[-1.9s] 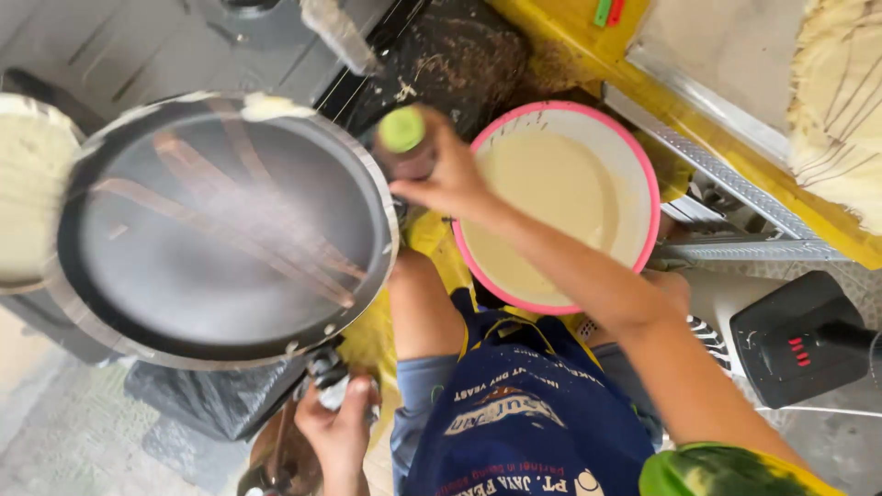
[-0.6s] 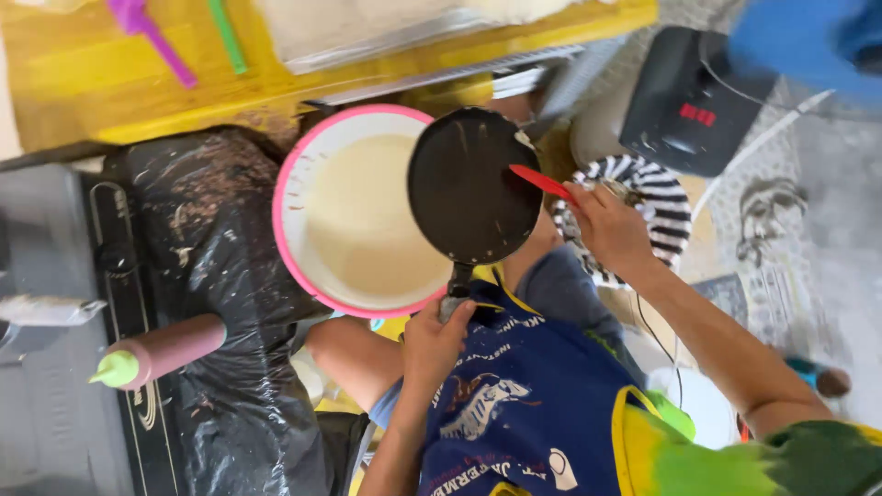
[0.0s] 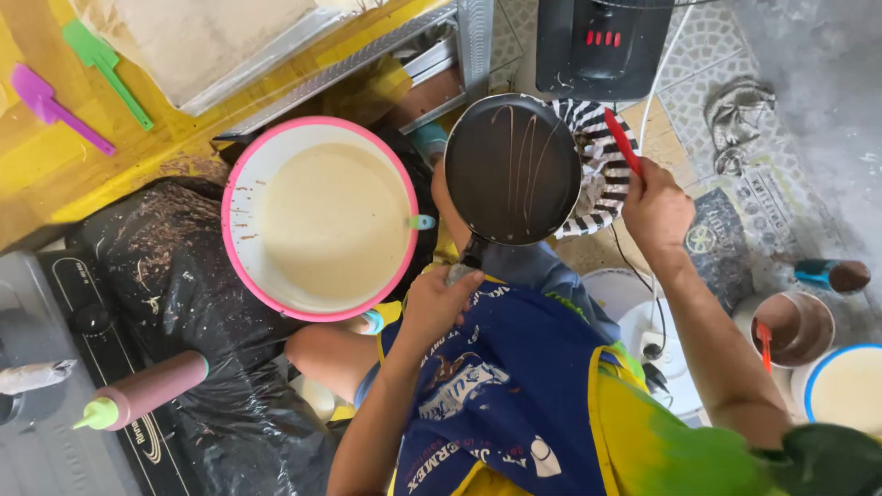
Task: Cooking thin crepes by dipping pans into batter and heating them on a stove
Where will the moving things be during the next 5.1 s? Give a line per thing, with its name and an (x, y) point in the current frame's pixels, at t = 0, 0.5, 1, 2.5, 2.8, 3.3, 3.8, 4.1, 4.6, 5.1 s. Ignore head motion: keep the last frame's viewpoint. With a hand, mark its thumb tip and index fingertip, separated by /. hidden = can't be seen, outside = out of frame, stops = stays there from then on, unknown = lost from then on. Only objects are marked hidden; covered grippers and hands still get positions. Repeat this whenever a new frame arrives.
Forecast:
black crepe pan with wrapped handle: (513, 169) (507, 156) (507, 153) (243, 320) (236, 309) (280, 288) (264, 269) (231, 279) (228, 262) (302, 250)
red spatula: (623, 142) (585, 166) (593, 144) (125, 140) hidden hidden hidden hidden hidden hidden
ladle with green handle: (419, 222) (419, 222) (419, 222) (419, 222) (419, 222) (364, 197) (317, 237) (266, 242) (245, 260) (309, 217)
left hand: (483, 276)/(469, 296) (483, 271)/(460, 288) (475, 273)/(444, 299) (329, 393)/(338, 405) (318, 385)/(328, 397) (332, 361)/(338, 379) (308, 333)/(324, 351) (285, 336)/(304, 346) (321, 321)/(339, 322) (328, 309)/(343, 323)
right hand: (621, 181)/(626, 168) (611, 186)/(614, 173) (618, 166)/(614, 156) (178, 135)/(141, 118) (290, 213)/(278, 192) (396, 171)/(398, 167) (394, 199)/(365, 189) (359, 205)/(315, 207) (342, 220)/(300, 227) (392, 207)/(365, 195)

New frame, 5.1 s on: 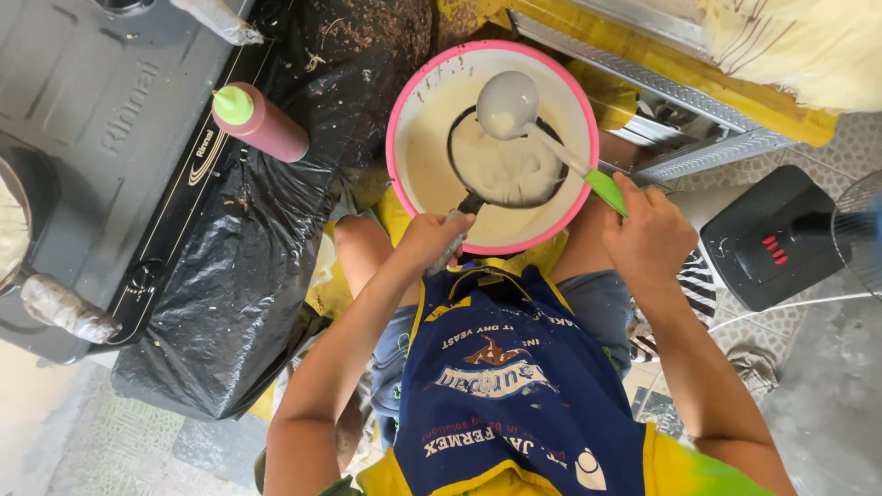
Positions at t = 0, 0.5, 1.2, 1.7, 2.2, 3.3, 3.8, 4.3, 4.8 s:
black crepe pan with wrapped handle: (507, 157) (530, 153) (511, 150) (470, 168) (422, 184) outside outside outside outside
black crepe pan with wrapped handle: (11, 223) (11, 223) (11, 223) (11, 223) (11, 223) outside outside outside outside
ladle with green handle: (554, 145) (592, 144) (552, 204) (537, 229) hidden (561, 237) stops
thin crepe with chocolate stripes: (10, 223) (10, 223) (10, 223) (10, 223) (10, 223) outside outside outside outside
left hand: (473, 218)/(463, 238) (482, 250)/(474, 262) (418, 236)/(410, 228) (423, 240)/(420, 240) (365, 283)/(347, 271) (65, 279)/(103, 281) unknown
right hand: (618, 206)/(617, 178) (657, 218)/(660, 186) (599, 232)/(589, 219) (555, 230)/(562, 217) (276, 297)/(265, 277) (531, 139)/(475, 129) (776, 99)/(827, 52) (811, 93)/(850, 41) outside

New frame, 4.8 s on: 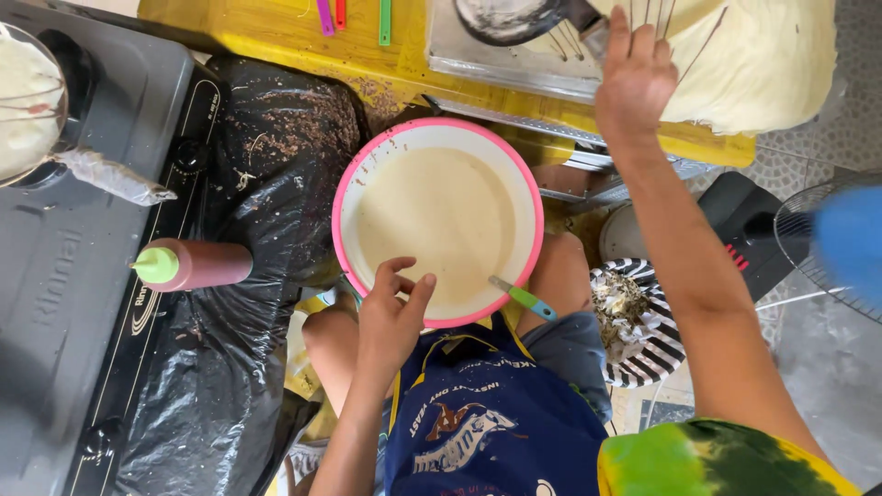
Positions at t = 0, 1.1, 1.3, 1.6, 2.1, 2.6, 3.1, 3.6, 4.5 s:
black crepe pan with wrapped handle: (510, 14) outside outside outside outside outside (334, 18) outside (449, 268)
chocolate squeeze bottle with green cap: (194, 265) (194, 265) (194, 265) (194, 265) (194, 265) (194, 265) (194, 265) (184, 264) (522, 272)
thin crepe with chocolate stripes: (568, 41) (568, 41) (568, 41) (541, 38) (590, 11) (663, 7) (659, 19) hidden hidden
left hand: (429, 276)/(416, 262) (514, 20)/(494, 9) outside outside outside outside (457, 186)/(435, 168) outside (446, 373)/(441, 385)
right hand: (623, 49)/(625, 7) (716, 67)/(691, 64) (673, 16)/outside outside (633, 1)/outside outside (615, 134)/(634, 104) (190, 299)/(187, 223) (496, 301)/(518, 248)

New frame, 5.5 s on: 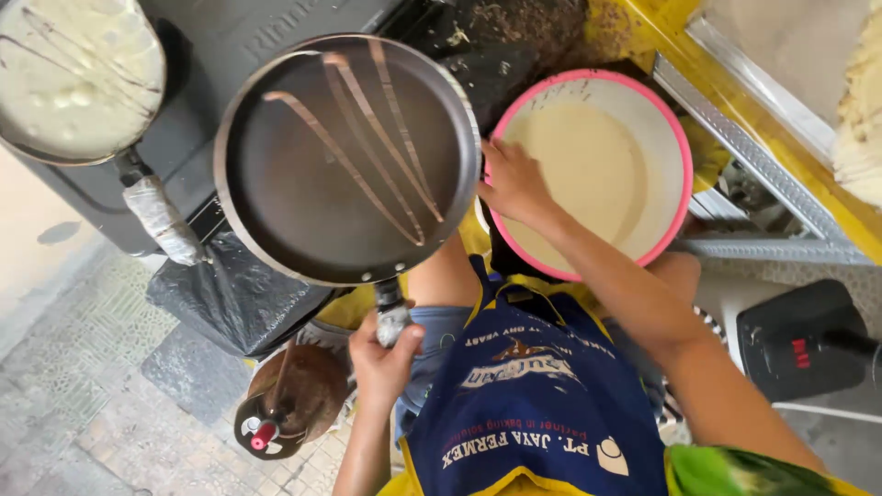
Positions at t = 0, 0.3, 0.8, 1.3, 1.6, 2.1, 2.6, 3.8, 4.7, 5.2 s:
black crepe pan with wrapped handle: (349, 160) (525, 168) (566, 159) (569, 131) (567, 134) (614, 156) (626, 181) (614, 174) (608, 170) (574, 158)
chocolate squeeze bottle with green cap: (459, 127) (385, 92) stops
ladle with green handle: (630, 260) (627, 255) (702, 227) (673, 173) (685, 142) (652, 187) (697, 187) (645, 224) (621, 270) (644, 280)
left hand: (424, 322)/(411, 318) (484, 285)/(468, 293) (497, 229)/(468, 215) (528, 203)/(514, 224) (517, 218)/(520, 240) (564, 211)/(557, 237) (560, 259)/(543, 265) (522, 243)/(499, 234) (520, 231)/(510, 221) (537, 226)/(523, 236)
right hand: (475, 185)/(493, 145) (652, 264)/(652, 272) (771, 268)/(767, 252) (741, 244)/(740, 212) (753, 225)/(757, 191) (713, 261)/(722, 232) (733, 267)/(756, 240) (689, 275)/(690, 258) (648, 249)/(657, 253) outside

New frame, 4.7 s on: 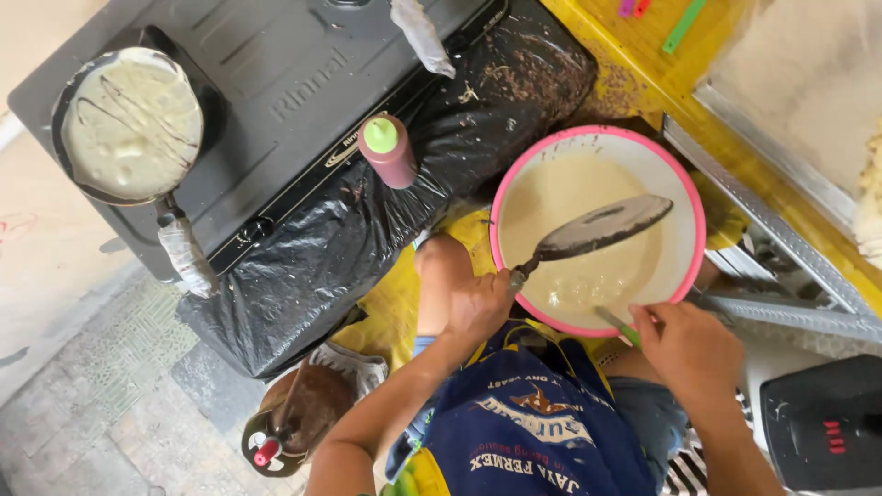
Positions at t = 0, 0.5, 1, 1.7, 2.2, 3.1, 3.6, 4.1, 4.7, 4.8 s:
black crepe pan with wrapped handle: (604, 227) (560, 203) outside hidden hidden (403, 48) stops
black crepe pan with wrapped handle: (420, 34) outside outside outside outside (188, 214) (530, 259) (605, 290) (241, 190) (238, 198)
chocolate squeeze bottle with green cap: (389, 152) (389, 152) (389, 152) (389, 152) (389, 152) (393, 141) (628, 308) (694, 334) (451, 135) (425, 128)
ladle with green handle: (617, 325) (640, 338) (640, 338) (640, 338) (640, 338) (640, 338) (640, 338) (640, 338) (636, 331) (635, 330)
thin crepe with chocolate stripes: hidden outside outside (832, 134) outside hidden hidden hidden hidden hidden
left hand: (514, 279)/(505, 269) (527, 277)/(516, 284) (411, 3)/(424, 22) (542, 219)/(559, 235) (550, 249)/(556, 255) (307, 346)/(317, 348) (494, 335)/(487, 350) (544, 354)/(527, 372) (361, 344)/(371, 353) (359, 349)/(368, 358)
right hand: (635, 310)/(646, 315) outside/(397, 22) (746, 76)/(687, 60) (877, 325)/outside outside (375, 171)/(412, 108) (593, 322)/(608, 251) (650, 338)/(680, 278) (436, 157)/(475, 102) (410, 152)/(443, 102)

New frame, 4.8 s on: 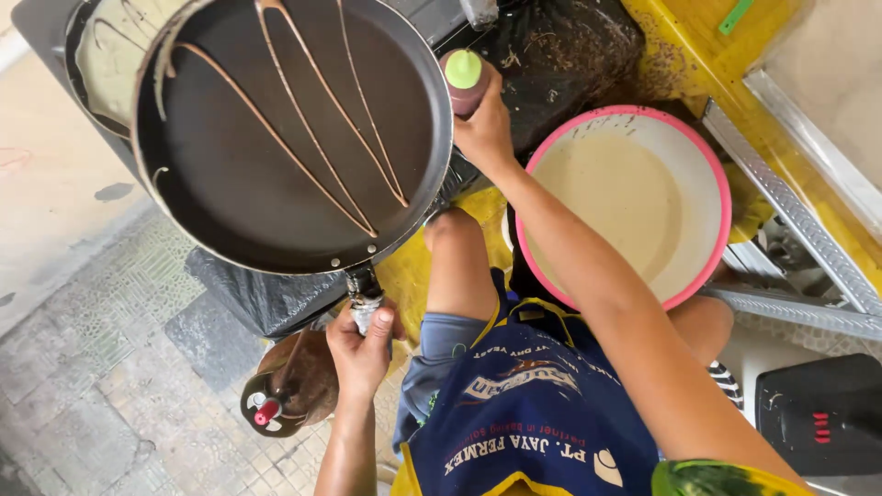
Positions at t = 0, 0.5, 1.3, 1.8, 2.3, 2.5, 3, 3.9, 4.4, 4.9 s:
black crepe pan with wrapped handle: (294, 127) (569, 205) (612, 195) (602, 171) (655, 179) (640, 221) (661, 218) (625, 186) (666, 207) (663, 202)
ladle with green handle: (652, 314) (648, 309) (713, 269) (758, 216) (713, 255) (732, 242) (782, 263) (762, 271) (826, 252) (719, 285)
left hand: (390, 309)/(394, 320) (507, 297)/(486, 315) (548, 246)/(527, 267) (536, 244)/(534, 272) (589, 246)/(583, 274) (585, 261)/(567, 280) (574, 295)/(559, 305) (548, 275)/(530, 288) (581, 290)/(568, 303) (550, 271)/(521, 260)
right hand: (445, 112)/(484, 60) (673, 314)/(677, 323) (763, 331)/(766, 297) (786, 292)/(794, 258) (744, 328)/(749, 297) (739, 317)/(759, 288) (780, 347)/(802, 321) (764, 341)/(784, 324) (811, 345)/(826, 321) (726, 339)/(734, 321)

